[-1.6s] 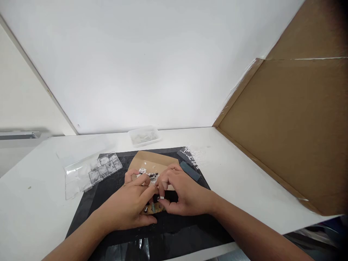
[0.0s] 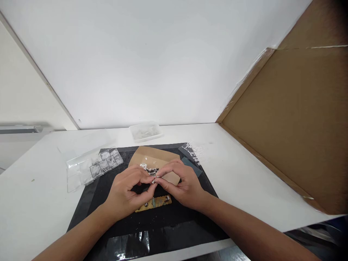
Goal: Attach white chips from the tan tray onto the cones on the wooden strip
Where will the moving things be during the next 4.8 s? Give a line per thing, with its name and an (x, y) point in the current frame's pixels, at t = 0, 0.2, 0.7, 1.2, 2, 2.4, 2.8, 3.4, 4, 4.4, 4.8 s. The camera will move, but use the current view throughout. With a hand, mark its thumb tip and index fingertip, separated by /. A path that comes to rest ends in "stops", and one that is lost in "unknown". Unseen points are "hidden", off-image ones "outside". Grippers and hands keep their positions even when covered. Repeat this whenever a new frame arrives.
small metallic cone with white tip: (154, 181) (154, 179) (156, 177) (159, 174) (156, 174) (156, 175) (157, 176) (157, 177) (156, 178) (157, 182) (156, 182)
left hand: (154, 183)/(153, 185) (154, 184)/(153, 185) (155, 183)/(155, 182) (156, 183)/(158, 176) (152, 179)/(155, 174) (152, 179)/(157, 176) (152, 180)/(157, 178) (153, 181)/(158, 179) (152, 180)/(156, 177) (153, 185)/(159, 184) (153, 182)/(153, 188)
right hand: (157, 181)/(158, 177) (157, 181)/(156, 173) (158, 179)/(155, 176) (160, 176)/(159, 175) (160, 176)/(158, 178) (160, 176)/(158, 179) (160, 174)/(159, 178) (160, 175)/(160, 178) (160, 182)/(161, 182) (160, 186)/(161, 185) (159, 184)/(161, 185)

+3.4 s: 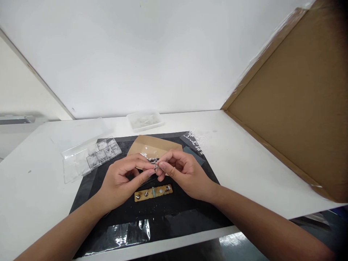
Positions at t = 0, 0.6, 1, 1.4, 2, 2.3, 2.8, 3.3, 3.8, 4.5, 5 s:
small metallic cone with white tip: (156, 167) (155, 169) (155, 173) (155, 172) (159, 173) (159, 187) (160, 194) (161, 193) (163, 191) (162, 188) (161, 188)
left hand: (151, 171)/(157, 169) (151, 171)/(155, 168) (151, 175)/(158, 175) (152, 173)/(151, 178) (146, 168)/(150, 164) (137, 162)/(148, 148) (143, 172)/(152, 154) (142, 172)/(151, 154) (148, 177)/(157, 170) (157, 203)/(156, 189) (156, 195)/(154, 189)
right hand: (159, 165)/(159, 168) (159, 173)/(160, 173) (159, 176)/(160, 176) (158, 175)/(160, 176) (158, 173)/(156, 173) (159, 191)/(158, 188) (160, 195)/(158, 195) (161, 195)/(161, 192) (164, 194)/(164, 191) (163, 190)/(164, 189) (163, 189)/(162, 189)

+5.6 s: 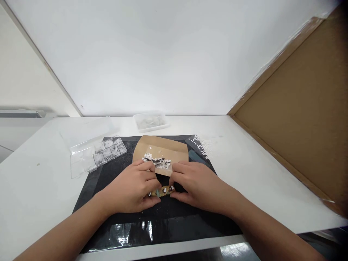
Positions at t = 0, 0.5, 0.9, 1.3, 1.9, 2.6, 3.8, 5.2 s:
small metallic cone with white tip: (172, 188) (172, 188) (173, 182) (169, 172) (164, 178) (165, 178) (164, 176) (164, 170)
left hand: (160, 198)/(158, 190) (160, 197)/(158, 190) (163, 209)/(159, 191) (160, 184)/(162, 177) (156, 178)/(167, 172) (159, 180)/(165, 178) (158, 176)/(161, 174) (159, 173)/(164, 170)
right hand: (173, 193)/(175, 188) (174, 187)/(178, 189) (175, 182)/(174, 182) (169, 173)/(167, 172) (165, 179)/(163, 179) (166, 179)/(165, 179) (165, 179)/(161, 178) (169, 173)/(168, 173)

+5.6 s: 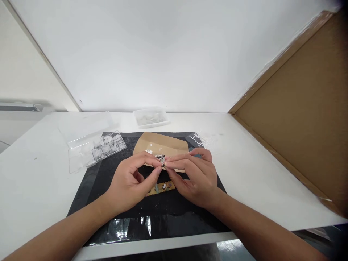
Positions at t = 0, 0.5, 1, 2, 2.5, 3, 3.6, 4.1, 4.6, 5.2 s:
small metallic cone with white tip: (163, 165) (161, 165) (161, 166) (159, 168) (160, 168) (162, 166) (162, 165) (162, 165) (165, 164) (174, 189)
left hand: (160, 169)/(163, 167) (160, 169)/(161, 168) (159, 169)/(161, 170) (157, 173)/(158, 173) (159, 172)/(160, 171) (162, 169)/(163, 168) (157, 165)/(158, 167) (144, 149)/(146, 150) (144, 151)/(149, 146) (164, 202)/(162, 177)
right hand: (169, 164)/(167, 167) (167, 164)/(164, 165) (168, 164)/(165, 166) (164, 166)/(163, 167) (164, 167)/(164, 167) (165, 163)/(163, 164) (164, 165)/(160, 163) (165, 165)/(162, 165) (169, 162)/(166, 163) (177, 188)/(172, 189)

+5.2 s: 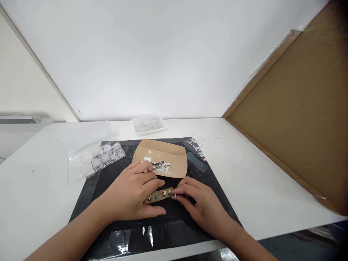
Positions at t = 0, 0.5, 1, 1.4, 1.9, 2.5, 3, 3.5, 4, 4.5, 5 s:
small metallic cone with white tip: (164, 193) (164, 193) (164, 193) (164, 193) (164, 193) (164, 197) (163, 182) (159, 174) (163, 173) stops
left hand: (165, 210)/(162, 184) (164, 202)/(162, 188) (162, 201)/(162, 189) (165, 203)/(164, 191) (164, 194)/(172, 191) (163, 197)/(171, 196) (162, 184)/(166, 180) (157, 176)/(159, 174) (158, 173)/(161, 168) (159, 184)/(165, 174) (156, 178)/(163, 173)
right hand: (177, 194)/(172, 196) (175, 192)/(172, 192) (174, 191)/(172, 193) (174, 193)/(171, 192) (173, 195)/(170, 192) (173, 194)/(171, 192) (174, 195)/(175, 189) (169, 177)/(168, 174) (162, 176)/(160, 177) (167, 178)/(168, 184) (166, 176)/(164, 179)

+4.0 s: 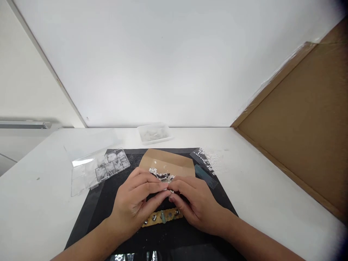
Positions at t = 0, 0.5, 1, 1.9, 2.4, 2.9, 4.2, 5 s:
small metallic cone with white tip: (171, 191) (171, 194) (171, 192) (170, 192) (171, 192) (172, 189) (170, 191) (175, 198)
left hand: (165, 191)/(170, 187) (166, 203)/(173, 193) (164, 196)/(172, 192) (162, 193)/(171, 188) (162, 193)/(169, 188) (160, 193)/(168, 189) (145, 166)/(150, 162) (163, 204)/(170, 195)
right hand: (170, 194)/(168, 195) (176, 197)/(176, 204) (174, 195)/(172, 197) (171, 198)/(173, 201) (171, 196)/(173, 199) (171, 195)/(174, 203) (172, 196)/(164, 191) (176, 198)/(167, 193)

